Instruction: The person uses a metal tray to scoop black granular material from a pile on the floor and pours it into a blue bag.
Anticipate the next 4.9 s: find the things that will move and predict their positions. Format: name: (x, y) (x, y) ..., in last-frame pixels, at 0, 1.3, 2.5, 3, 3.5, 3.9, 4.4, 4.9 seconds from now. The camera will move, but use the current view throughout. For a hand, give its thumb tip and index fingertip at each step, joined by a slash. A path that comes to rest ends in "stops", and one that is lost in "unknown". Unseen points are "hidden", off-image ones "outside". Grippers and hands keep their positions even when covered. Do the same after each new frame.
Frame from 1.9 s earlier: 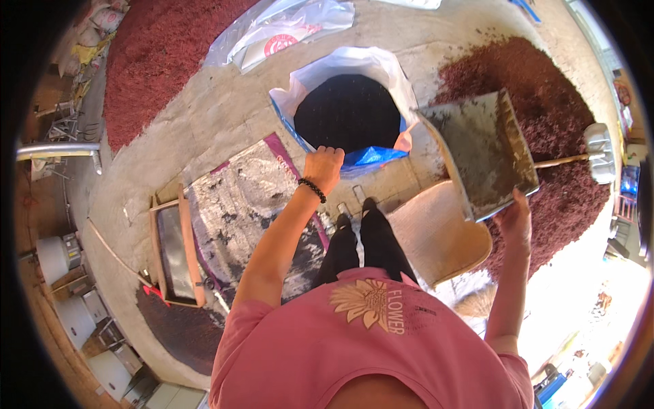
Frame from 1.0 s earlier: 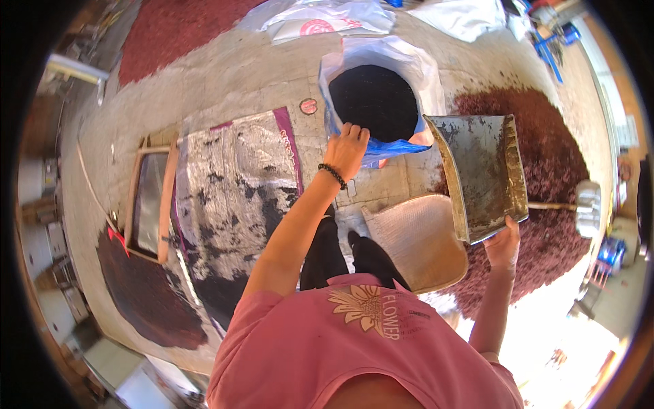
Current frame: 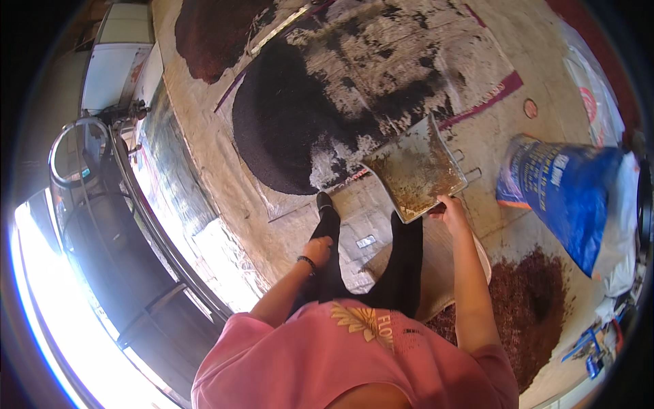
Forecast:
metal scoop tray: (416, 171) (307, 127) (303, 117) (299, 99) (453, 96) (581, 194) (576, 238) (576, 258)
open blue bag with orange sides and white lining: (567, 196) (567, 196) (567, 196) (567, 196) (567, 196) (567, 196) (567, 196) (557, 184)
left hand: (327, 246)/(330, 244) (334, 196)/(333, 190) (323, 225)/(324, 222) (291, 226)/(294, 223) (322, 195)/(328, 192) (398, 141)/(400, 143) (585, 154)/(594, 161) (583, 169)/(586, 170)
right hand: (442, 197)/(436, 199) (315, 133)/(315, 134) (326, 132)/(324, 133) (331, 132)/(327, 130) (476, 186)/(468, 182) (563, 263)/(564, 252) (567, 278)/(565, 270) (586, 280)/(575, 284)

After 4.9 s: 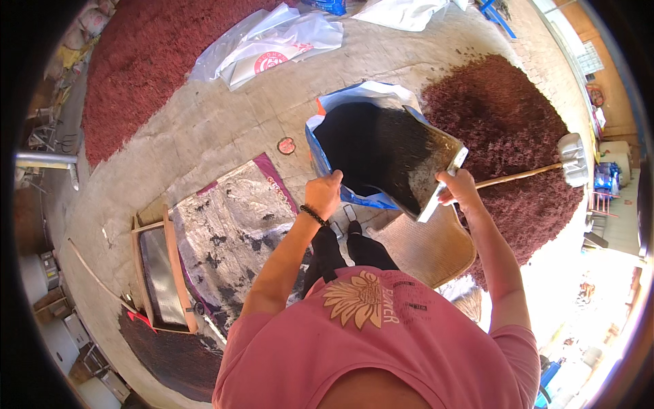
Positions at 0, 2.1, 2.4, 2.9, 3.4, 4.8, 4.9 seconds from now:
metal scoop tray: (419, 164) (383, 282) (362, 285) (371, 267) hidden hidden hidden
open blue bag with orange sides and white lining: (353, 143) (300, 147) (289, 135) (287, 137) (321, 159) (345, 180) (358, 188)
left hand: (336, 183)/(337, 182) (277, 125)/(274, 124) (273, 120)/(269, 119) (265, 123)/(264, 122) (295, 125)/(296, 124) (338, 124)/(340, 129) (347, 129)/(350, 135)
right hand: (439, 176)/(442, 181) (384, 293)/(378, 297) (357, 296)/(352, 297) (355, 276)/(354, 272) (402, 176)/(415, 165) (438, 193)/(432, 196) (439, 207)/(441, 204)

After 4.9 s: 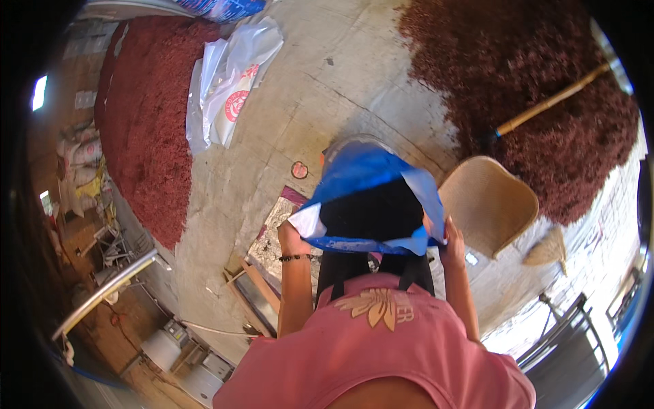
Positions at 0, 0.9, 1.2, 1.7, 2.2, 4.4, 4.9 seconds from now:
open blue bag with orange sides and white lining: (368, 202) (313, 194) (300, 178) (313, 170) (315, 160) (324, 151) (316, 165)
left hand: (294, 206)/(302, 205) (256, 200)/(260, 205) (251, 196)/(260, 189) (253, 181)/(262, 174) (249, 176)/(261, 170) unknown
right hand: (441, 227)/(443, 222) (372, 198)/(366, 202) (360, 169)/(359, 186) (401, 151)/(389, 159) (400, 141)/(394, 156) (411, 149)/(411, 153) (395, 156)/(398, 162)

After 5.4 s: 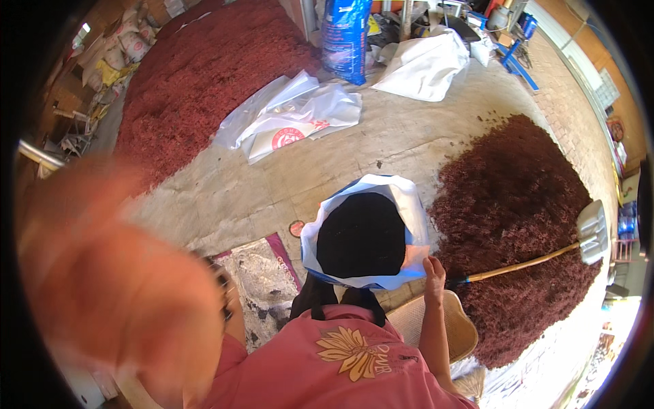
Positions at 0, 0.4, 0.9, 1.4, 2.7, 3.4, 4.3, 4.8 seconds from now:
open blue bag with orange sides and white lining: (363, 233) (379, 241) (387, 243) (367, 236) (369, 234) (379, 242) (380, 237) (380, 247)
left hand: (156, 328)/(39, 272) (335, 248)/(330, 233) (337, 234)/(339, 235) (303, 226)/(307, 228) (311, 229)/(311, 227) (327, 232)/(325, 235) (324, 237)/(324, 230) (314, 223)/(318, 219)
right hand: (428, 259)/(425, 258) (436, 269)/(435, 265) (444, 257)/(436, 254) (430, 265)/(423, 262) (430, 269)/(423, 266) (439, 267)/(431, 265) (397, 311)/(397, 305) (345, 325)/(346, 321)

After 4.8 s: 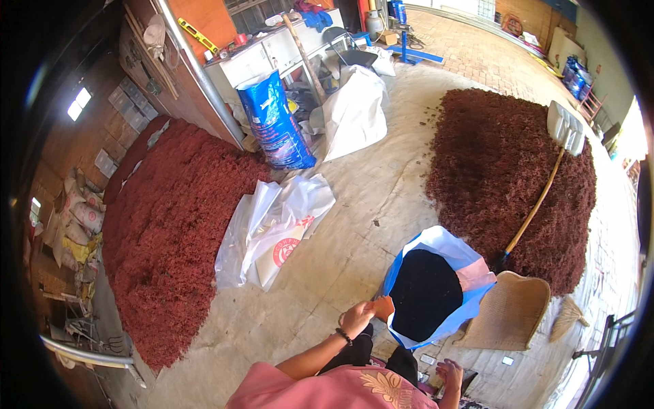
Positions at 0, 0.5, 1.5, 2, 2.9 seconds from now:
metal scoop tray: (465, 382) (465, 382) (465, 382) (439, 382) outside
left hand: (373, 310)/(372, 304) (361, 309)/(364, 307) (415, 374)/(414, 374) (417, 386)/(419, 387) (429, 368)/(427, 371)
right hand: (448, 362)/(445, 359) (440, 364)/(436, 364) (427, 404)/(425, 402) (426, 398)/(424, 403) outside

